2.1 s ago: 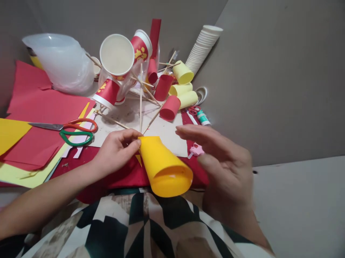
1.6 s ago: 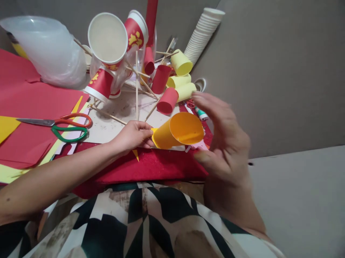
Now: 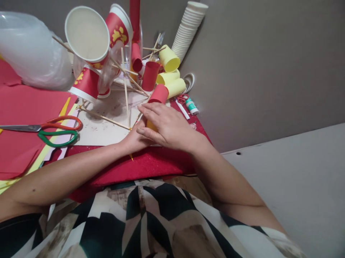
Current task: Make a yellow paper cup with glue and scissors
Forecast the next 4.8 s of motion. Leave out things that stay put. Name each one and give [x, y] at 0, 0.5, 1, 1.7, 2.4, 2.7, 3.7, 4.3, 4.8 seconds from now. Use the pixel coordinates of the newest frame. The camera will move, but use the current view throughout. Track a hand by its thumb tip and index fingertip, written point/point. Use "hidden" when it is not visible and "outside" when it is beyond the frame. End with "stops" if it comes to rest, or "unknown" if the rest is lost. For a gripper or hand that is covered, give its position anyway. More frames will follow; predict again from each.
golden yellow handmade paper cup: [152, 125] [151, 125] [150, 117] [164, 106] [149, 114] [132, 117] [137, 127] [145, 113] [138, 129]
left hand: [163, 135]/[159, 118] [162, 136]/[160, 117] [163, 132]/[154, 119] [169, 138]/[160, 89] [135, 122]/[143, 123] [125, 120]/[131, 116] [134, 126]/[139, 130] [124, 108]/[125, 100] [146, 144]/[146, 131]
right hand: [136, 132]/[136, 108] [134, 129]/[136, 108] [199, 105]/[189, 103] [166, 128]/[163, 131] [152, 126]/[150, 133] [150, 129]/[146, 137] [150, 144]/[142, 116] [157, 123]/[168, 123] [144, 142]/[147, 138]

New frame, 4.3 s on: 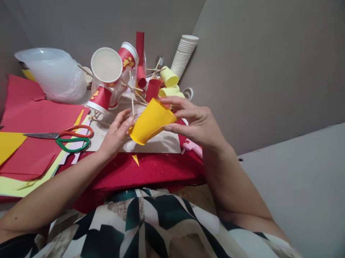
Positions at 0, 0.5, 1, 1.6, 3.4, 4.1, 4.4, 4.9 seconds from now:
golden yellow handmade paper cup: [151, 121] [145, 135] [148, 138] [145, 139] [155, 142] [141, 130] stops
left hand: [134, 117]/[133, 111] [152, 149]/[152, 136] [153, 144]/[150, 144] [147, 138]/[147, 135] [157, 158]/[155, 125] [152, 141]/[145, 126] [149, 138]/[147, 126] [148, 139]/[146, 126]
right hand: [162, 129]/[172, 129] [151, 147]/[153, 143] [150, 138]/[150, 142] [150, 142]/[150, 131] [144, 155]/[160, 122] [178, 132]/[184, 111] [187, 107]/[188, 108] [177, 109]/[181, 105]

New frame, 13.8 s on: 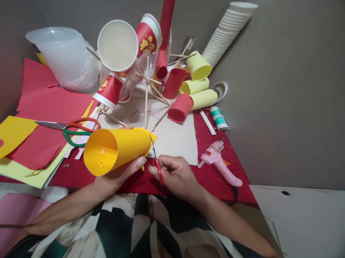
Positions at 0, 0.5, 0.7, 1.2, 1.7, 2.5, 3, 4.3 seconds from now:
left hand: [143, 156]/[140, 140] [143, 157]/[140, 139] [143, 157]/[138, 136] [143, 155]/[139, 136] [146, 157]/[139, 134] [143, 159]/[136, 136] [140, 161]/[132, 139] [142, 159]/[137, 143]

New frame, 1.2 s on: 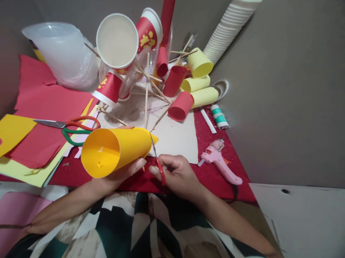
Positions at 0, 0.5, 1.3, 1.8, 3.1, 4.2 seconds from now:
golden yellow handmade paper cup: [117, 150] [117, 148] [117, 147] [116, 146] [115, 150] [115, 139]
left hand: [144, 154]/[139, 135] [146, 156]/[139, 133] [143, 158]/[136, 134] [140, 160]/[132, 137] [142, 158]/[137, 141] [140, 160]/[133, 146]

